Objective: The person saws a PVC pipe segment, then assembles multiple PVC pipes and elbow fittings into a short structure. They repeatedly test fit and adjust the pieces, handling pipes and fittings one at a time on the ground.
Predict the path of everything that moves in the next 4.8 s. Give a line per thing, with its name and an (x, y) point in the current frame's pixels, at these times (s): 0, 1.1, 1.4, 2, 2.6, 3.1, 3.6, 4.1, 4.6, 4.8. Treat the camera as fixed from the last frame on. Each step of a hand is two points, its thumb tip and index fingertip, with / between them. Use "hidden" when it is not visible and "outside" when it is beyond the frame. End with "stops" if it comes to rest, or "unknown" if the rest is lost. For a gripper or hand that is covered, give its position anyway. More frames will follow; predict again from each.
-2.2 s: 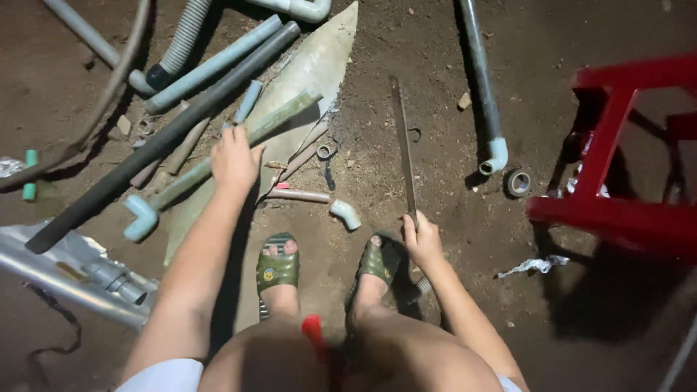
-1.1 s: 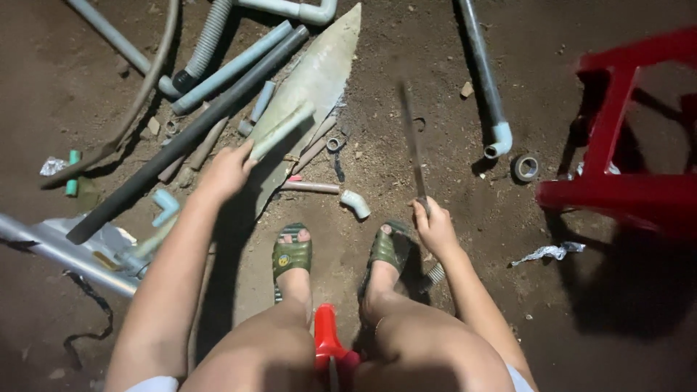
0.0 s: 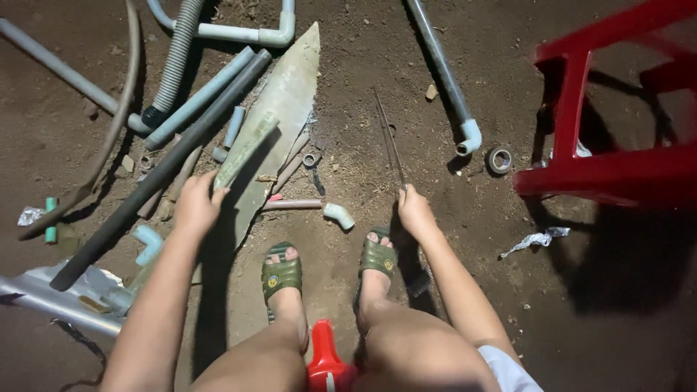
stained green-blue PVC pipe: (212, 194) (204, 187) (194, 189) (188, 191) (190, 198) (183, 199) (182, 198) (182, 202) (184, 204) (190, 203)
hacksaw blade with wrapped handle: (392, 150) (401, 154) (422, 155) (509, 147) (515, 150) (520, 151) (523, 146) (528, 137) (522, 154) (522, 154)
gray pipe with light blue elbow: (441, 65) (441, 65) (441, 65) (441, 65) (441, 65) (441, 65) (441, 65) (441, 65) (444, 48) (444, 48)
left hand: (228, 191)/(215, 172) (217, 184)/(200, 174) (197, 199)/(180, 174) (189, 200)/(177, 188) (197, 213)/(180, 202) (188, 211)/(175, 205) (183, 214)/(174, 202) (184, 216)/(175, 201) (186, 211)/(175, 193) (195, 210)/(179, 199)
right hand: (402, 193)/(402, 192) (416, 199)/(424, 192) (420, 199)/(424, 191) (479, 189)/(484, 186) (477, 198)/(498, 186) (487, 198)/(503, 187) (493, 189)/(510, 178) (479, 135)/(496, 124) (477, 139)/(465, 144) (468, 139)/(458, 148)

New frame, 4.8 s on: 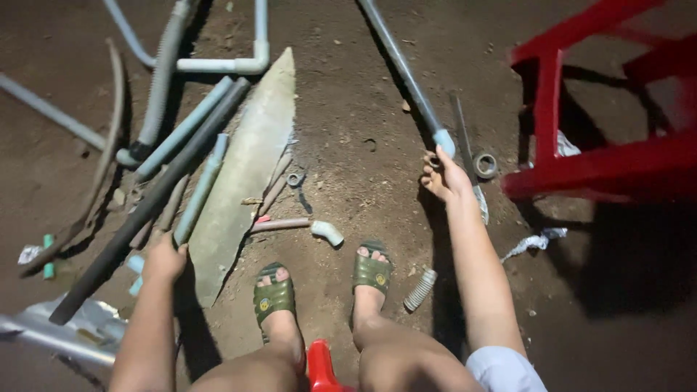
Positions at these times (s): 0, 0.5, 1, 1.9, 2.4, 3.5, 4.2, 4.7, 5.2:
stained green-blue PVC pipe: (180, 237) (194, 215) (261, 217) (250, 217) (249, 229) (245, 233) (256, 234) (256, 232) (258, 227)
gray pipe with light blue elbow: (399, 60) (391, 62) (379, 73) (375, 84) (370, 82) (372, 81) (366, 77) (362, 78) (371, 79)
left hand: (185, 243)/(169, 235) (185, 227)/(182, 205) (255, 225)/(261, 205) (248, 225)/(257, 204) (251, 241)/(260, 208) (251, 243)/(262, 215) (266, 244)/(274, 214) (266, 240)/(268, 218) (263, 240)/(269, 211)
right hand: (438, 144)/(430, 153) (436, 145)/(421, 156) (410, 169)/(399, 170) (387, 179)/(392, 182) (390, 180)/(388, 176) (386, 177)/(388, 179) (386, 176)/(385, 179) (384, 180)/(379, 182) (389, 176)/(384, 177)

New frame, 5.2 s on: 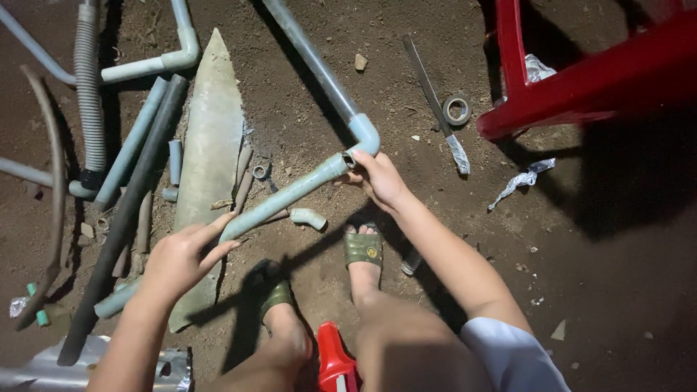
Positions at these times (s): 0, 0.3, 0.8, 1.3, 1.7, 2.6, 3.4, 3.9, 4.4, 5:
stained green-blue PVC pipe: (225, 234) (224, 234) (223, 234) (217, 236) (218, 240) (219, 237) (215, 237) (207, 239) (227, 243) (197, 241)
gray pipe with light blue elbow: (309, 50) (308, 51) (312, 51) (312, 52) (311, 51) (312, 52) (311, 54) (309, 59) (313, 63) (330, 40)
left hand: (234, 246)/(233, 215) (233, 246)/(234, 215) (232, 246)/(233, 214) (232, 246)/(233, 216) (232, 250)/(233, 219) (231, 249)/(230, 217) (233, 243)/(223, 214) (227, 246)/(220, 214) (247, 249)/(246, 222) (214, 237)/(205, 226)
right hand: (353, 151)/(349, 153) (354, 153)/(349, 157) (350, 147)/(349, 159) (348, 148)/(348, 161) (354, 149)/(354, 161) (354, 150)/(353, 160) (351, 158)/(344, 163) (349, 162)/(342, 171) (356, 148)/(345, 151) (405, 131)/(389, 132)

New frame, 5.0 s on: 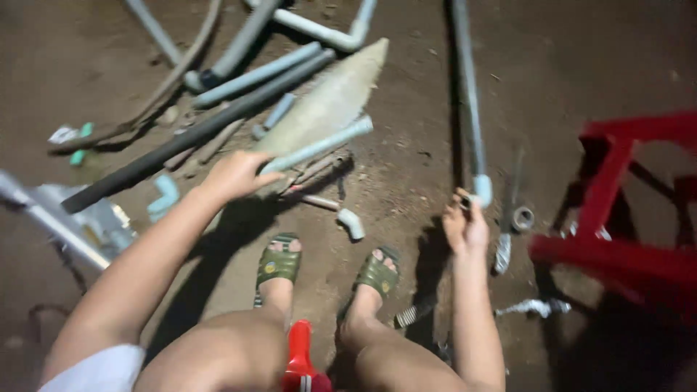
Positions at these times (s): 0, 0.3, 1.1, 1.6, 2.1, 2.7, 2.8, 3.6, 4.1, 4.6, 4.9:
stained green-blue PVC pipe: (259, 172) (206, 148) (178, 156) (224, 162) stops
gray pipe with light blue elbow: (469, 87) (478, 67) (464, 8) (474, 11) (488, 60) (467, 98) (473, 98) (483, 96) (480, 95) (468, 92) (468, 91)
long dark gray straight pipe: (200, 131) (200, 131) (200, 131) (208, 116) (221, 130) (247, 182) (251, 191) (272, 196) (261, 192) (256, 184) (256, 192)
left hand: (277, 178)/(271, 163) (229, 152)/(215, 136) (197, 159)/(185, 151) (183, 143)/(168, 129) (202, 153)/(190, 136) (216, 199)/(207, 183) (223, 206)/(213, 190) (236, 204)/(230, 185) (232, 203)/(222, 183) (226, 194)/(209, 177) (231, 203)/(211, 190)
right hand: (477, 197)/(462, 188) (481, 194)/(466, 190) (468, 181)/(455, 175) (479, 191)/(466, 184) (499, 193)/(477, 186) (471, 191)/(448, 185) (480, 191)/(451, 184) (485, 181)/(465, 180) (480, 181)/(457, 179) (463, 181)/(447, 181) (462, 182)/(447, 183)

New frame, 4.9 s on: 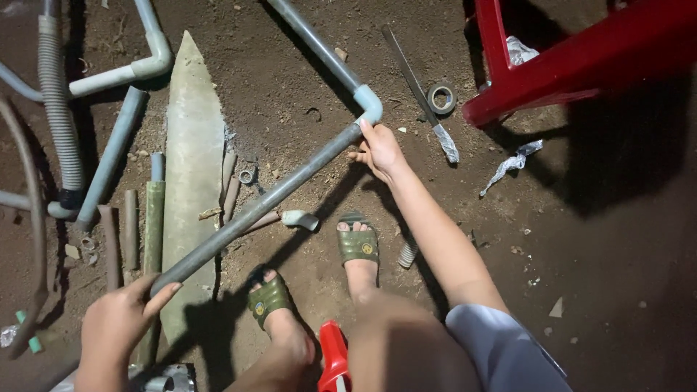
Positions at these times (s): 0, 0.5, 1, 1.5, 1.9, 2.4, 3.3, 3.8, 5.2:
stained green-blue PVC pipe: (153, 261) (153, 261) (153, 261) (153, 261) (153, 261) (153, 261) (153, 261) (153, 261) (162, 246)
gray pipe with light blue elbow: (306, 34) (309, 36) (310, 35) (288, 48) (246, 92) (243, 100) (303, 4) (335, 11) (335, 11)
long dark gray straight pipe: (191, 264) (190, 265) (187, 268) (191, 275) (133, 304) (127, 293) (30, 351) (61, 372) (71, 326)
left hand: (176, 289)/(155, 288) (167, 298)/(136, 303) (172, 301)/(134, 313) (198, 288)/(165, 296) (236, 254)/(205, 248) (239, 251)/(215, 239) (158, 268)/(135, 269) (128, 262)/(104, 273) (176, 244)/(162, 251)
right hand: (363, 120)/(354, 130) (361, 121)/(351, 129) (362, 119)/(354, 131) (340, 137)/(337, 151) (293, 189)/(300, 189) (299, 196)/(306, 194) (411, 95)/(420, 92) (457, 133)/(461, 124) (451, 133)/(465, 116)

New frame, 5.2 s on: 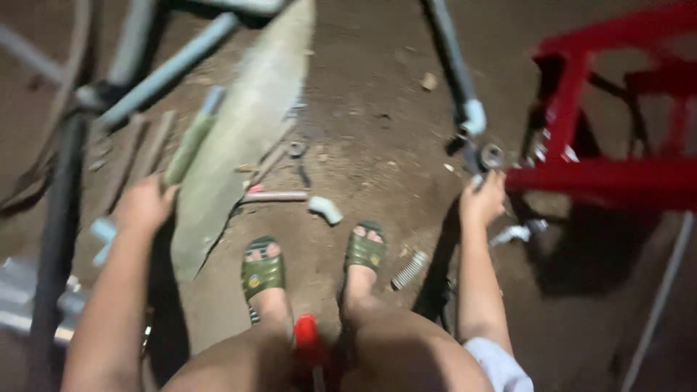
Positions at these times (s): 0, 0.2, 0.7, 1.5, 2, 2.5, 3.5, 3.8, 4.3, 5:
stained green-blue PVC pipe: (166, 187) (164, 191) (163, 188) (150, 193) (156, 187) stops
gray pipe with light blue elbow: (449, 38) (449, 38) (449, 38) (449, 38) (449, 38) (449, 38) (374, 53) (366, 60) (354, 65) (349, 71)
small pale elbow fitting: (325, 209) (325, 209) (325, 209) (325, 209) (320, 191) (316, 196) (335, 172) (335, 178) (329, 184) (321, 184)
left hand: (175, 189)/(156, 191) (165, 194)/(146, 197) (166, 192)/(146, 183) (159, 182)/(141, 181) (235, 185)/(234, 174) (318, 211)/(312, 185) (329, 176)/(336, 159) (328, 177)/(333, 168) (327, 164)/(324, 188) (319, 207)/(324, 169)
right hand: (476, 181)/(492, 172) (470, 182)/(477, 178) (473, 179)/(480, 177) (342, 215)/(354, 200) (332, 199)/(322, 194) (394, 167)/(380, 174) (363, 164)/(360, 170) (356, 166)/(355, 174) (347, 173)/(352, 177) (348, 175)/(350, 183)

